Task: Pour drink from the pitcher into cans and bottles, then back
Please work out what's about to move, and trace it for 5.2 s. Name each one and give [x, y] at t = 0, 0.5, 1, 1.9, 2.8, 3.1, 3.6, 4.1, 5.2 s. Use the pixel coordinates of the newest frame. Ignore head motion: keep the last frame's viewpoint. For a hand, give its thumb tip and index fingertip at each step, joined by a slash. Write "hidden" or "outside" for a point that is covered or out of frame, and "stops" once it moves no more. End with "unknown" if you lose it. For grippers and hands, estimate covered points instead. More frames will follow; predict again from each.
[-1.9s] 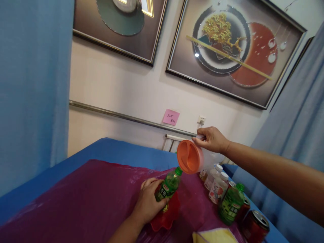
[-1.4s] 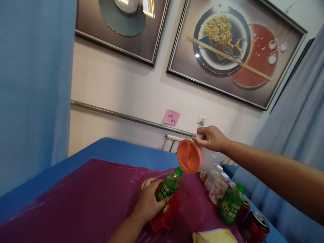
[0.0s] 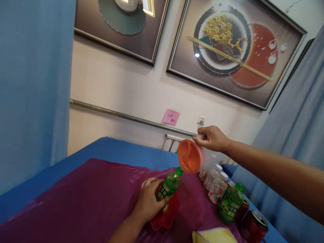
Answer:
clear pitcher with orange lid: [199, 155] [199, 156] [198, 155] [198, 157] [191, 168] [190, 171] [193, 168] stops
green plastic tea bottle: [169, 185] [169, 185] [169, 185] [169, 185] [169, 182] [170, 181] [181, 187] [237, 200] [249, 217]
left hand: [164, 199]/[165, 182] [165, 199]/[165, 182] [165, 199]/[165, 181] [165, 199]/[165, 181] [167, 189]/[162, 176] [167, 189]/[163, 175] [171, 198]/[169, 180] [177, 196]/[174, 181] [174, 191]/[171, 182]

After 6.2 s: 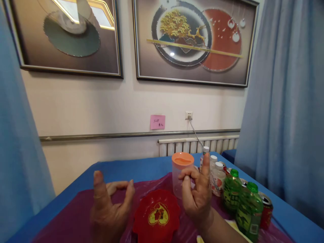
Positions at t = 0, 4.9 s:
clear pitcher with orange lid: [181, 173] [185, 166]
green plastic tea bottle: [249, 213] [244, 204]
left hand: [131, 181]/[94, 169] [198, 177]/[191, 170]
right hand: [186, 177]/[206, 155] [240, 216]/[251, 204]

